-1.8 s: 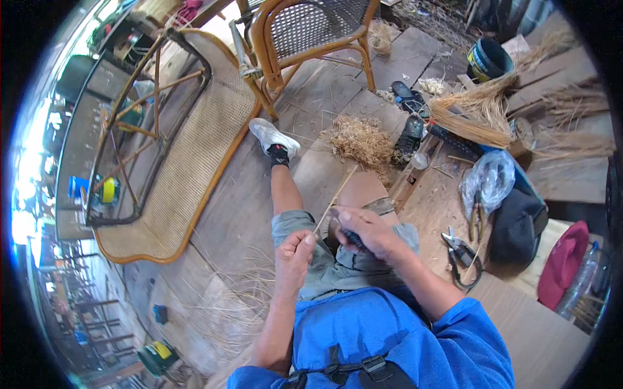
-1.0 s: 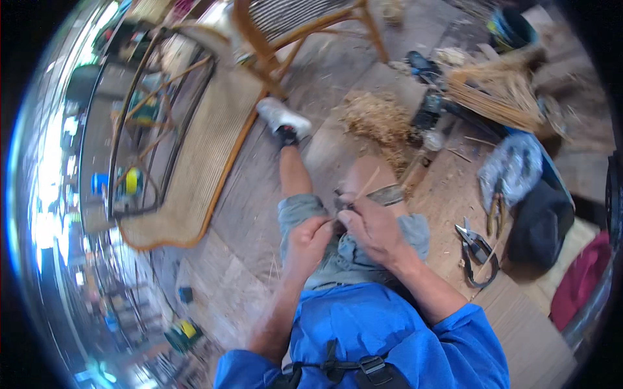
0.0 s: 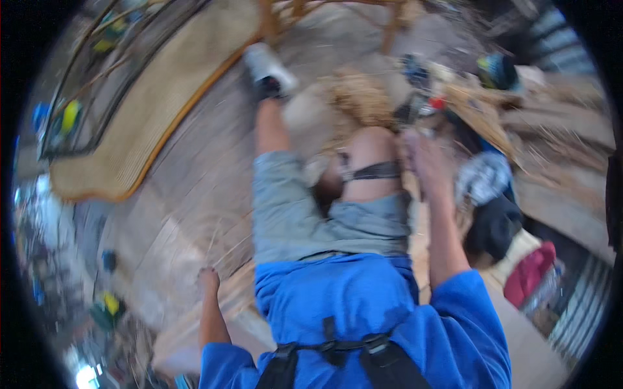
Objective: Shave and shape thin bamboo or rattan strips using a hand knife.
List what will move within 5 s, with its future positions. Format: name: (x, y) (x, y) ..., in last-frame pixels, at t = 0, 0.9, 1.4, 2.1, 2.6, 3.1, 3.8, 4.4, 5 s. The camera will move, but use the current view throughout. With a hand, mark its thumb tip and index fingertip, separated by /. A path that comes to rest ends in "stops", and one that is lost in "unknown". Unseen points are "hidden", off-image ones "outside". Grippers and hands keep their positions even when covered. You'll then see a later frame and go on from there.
knife with black wrapped handle: (411, 156) (437, 132) (428, 141) (404, 163) hidden hidden hidden (403, 150) (387, 181)
thin rattan strip: hidden hidden hidden (393, 127) (304, 153) (265, 193) (338, 161) (340, 143) (336, 174)
left hand: (215, 269)/(214, 270) (277, 169)/(261, 153) (286, 159)/(272, 149) (350, 116)/(371, 131) (278, 176)/(275, 169) (246, 159)/(248, 154) (294, 193)/(290, 193) (321, 162)/(324, 156) (303, 197)/(300, 197)
right hand: (411, 136)/(410, 142) (447, 104)/(446, 110) (423, 106)/(431, 96) (408, 126)/(403, 117) unknown

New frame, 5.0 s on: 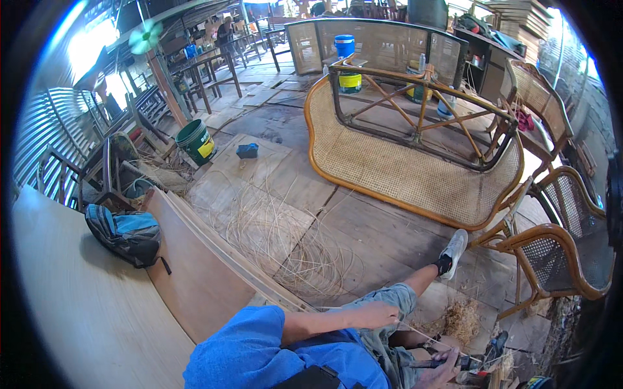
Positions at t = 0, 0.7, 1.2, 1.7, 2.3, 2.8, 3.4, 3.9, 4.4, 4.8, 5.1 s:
knife with black wrapped handle: (430, 364) (441, 381) outside (424, 374) (429, 383) (420, 377) stops
thin rattan strip: (421, 333) (429, 331) (442, 369) (437, 357) (446, 367) (430, 360) (427, 359) (425, 357) stops
left hand: (397, 321)/(393, 320) (366, 278)/(361, 277) (426, 362)/(419, 362) (410, 355)/(404, 348) (443, 371)/(435, 369) (451, 340)/(447, 339) (447, 330)/(444, 331) stops
right hand: (451, 352)/(453, 348) (445, 370)/(453, 367) (459, 383)/(461, 383) (427, 371)/(424, 372) (446, 372)/(441, 370) (446, 364)/(437, 363) (449, 366)/(438, 370) stops

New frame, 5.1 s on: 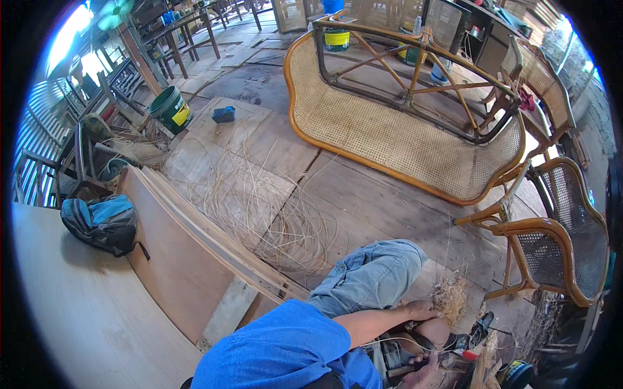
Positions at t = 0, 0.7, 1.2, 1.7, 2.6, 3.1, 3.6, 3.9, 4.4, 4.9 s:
knife with black wrapped handle: (411, 368) (414, 363) (415, 361) (414, 363) (413, 362) (446, 356) (426, 346) stops
thin rattan strip: (411, 341) (411, 345) (411, 346) (412, 348) (419, 351) (431, 339) (426, 334) (414, 335) (377, 327) (428, 337)
left hand: (441, 316)/(435, 313) outside/(558, 337) outside outside (423, 353)/(422, 346) (400, 335)/(392, 328) (423, 334)/(408, 335) (404, 335)/(389, 333) (258, 298)/(244, 293) (414, 339)/(404, 333)
right hand: (435, 353)/(427, 356) (429, 350)/(426, 351) (428, 351)/(425, 353) (427, 351)/(423, 354) (428, 350)/(422, 353) (456, 343)/(449, 347) (427, 349)/(424, 352) (419, 344)/(419, 347) stops

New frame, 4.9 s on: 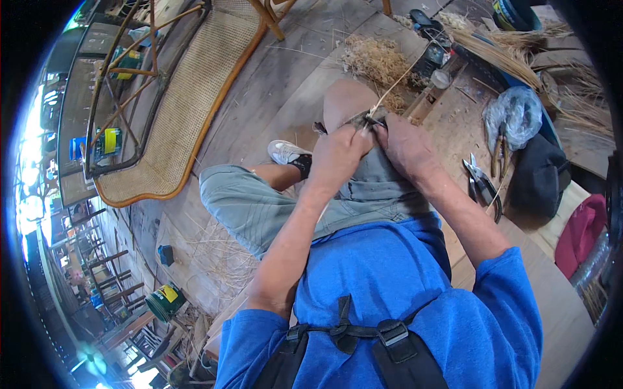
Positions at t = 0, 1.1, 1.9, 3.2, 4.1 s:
knife with black wrapped handle: (381, 124) (398, 118) (393, 121) (396, 115) (390, 124)
thin rattan strip: (371, 115) (369, 143) (354, 168) (356, 185) (351, 167)
left hand: (360, 139)/(350, 149) (361, 156)/(354, 166) (305, 255)/(296, 266) (300, 277)/(294, 288) (305, 246)/(294, 258)
right hand: (381, 127)/(391, 125) (395, 122)/(411, 127) (391, 125)/(404, 128) (395, 120)/(408, 122) (387, 128)/(400, 129)

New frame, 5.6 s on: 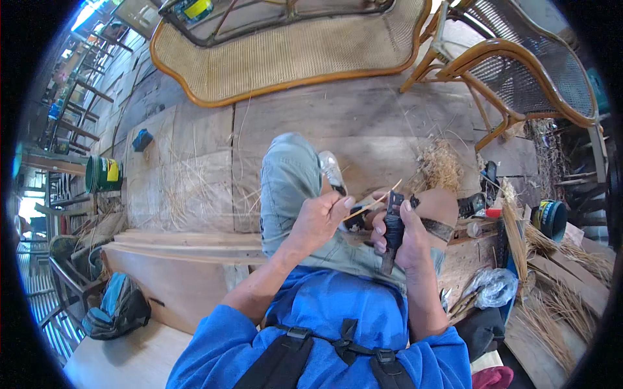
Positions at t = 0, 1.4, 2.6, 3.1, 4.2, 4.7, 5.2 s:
knife with black wrapped handle: (393, 230) (405, 204) (477, 223) (451, 223) (370, 246) (365, 257) (391, 239)
thin rattan strip: (364, 208) (393, 215) (362, 173) (379, 136) (362, 210) (350, 224) (351, 231)
left hand: (351, 200)/(342, 212) (388, 221)/(380, 218) (304, 178)/(302, 179) (362, 166)/(369, 166) (346, 224)/(345, 226) (331, 240)/(329, 244) (270, 271)/(269, 277)
right hand: (405, 203)/(375, 201) (408, 180)/(397, 182) (519, 200)/(508, 203) (474, 196)/(465, 199) (363, 226)/(356, 223) (351, 239)/(343, 232) (389, 214)/(385, 218)

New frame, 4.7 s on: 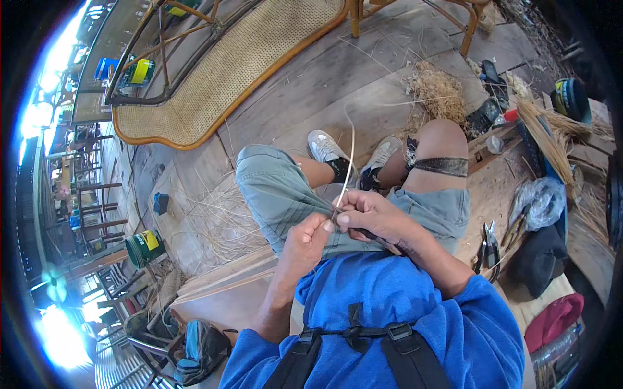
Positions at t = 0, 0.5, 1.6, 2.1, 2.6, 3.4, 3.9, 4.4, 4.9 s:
knife with black wrapped handle: (366, 231) (393, 199) (371, 217) (404, 203) (376, 223) (460, 172) (432, 175) stops
thin rattan strip: (340, 201) (346, 207) (359, 197) (356, 201) (365, 201) (411, 185) (416, 174) (378, 208) (396, 189)
left hand: (330, 225)/(332, 228) (286, 275)/(290, 279) (347, 214)/(349, 215) (327, 246)/(326, 242) (348, 221)/(346, 219) (400, 196)/(389, 198) (410, 184)/(397, 191) (309, 275)/(299, 284) (374, 203)/(363, 193)
right hand: (341, 220)/(334, 214) (377, 173)/(378, 178) (358, 206)/(356, 200) (390, 176)/(384, 178) (361, 210)/(358, 208) (459, 166)/(460, 163) (430, 179)/(443, 172) stops

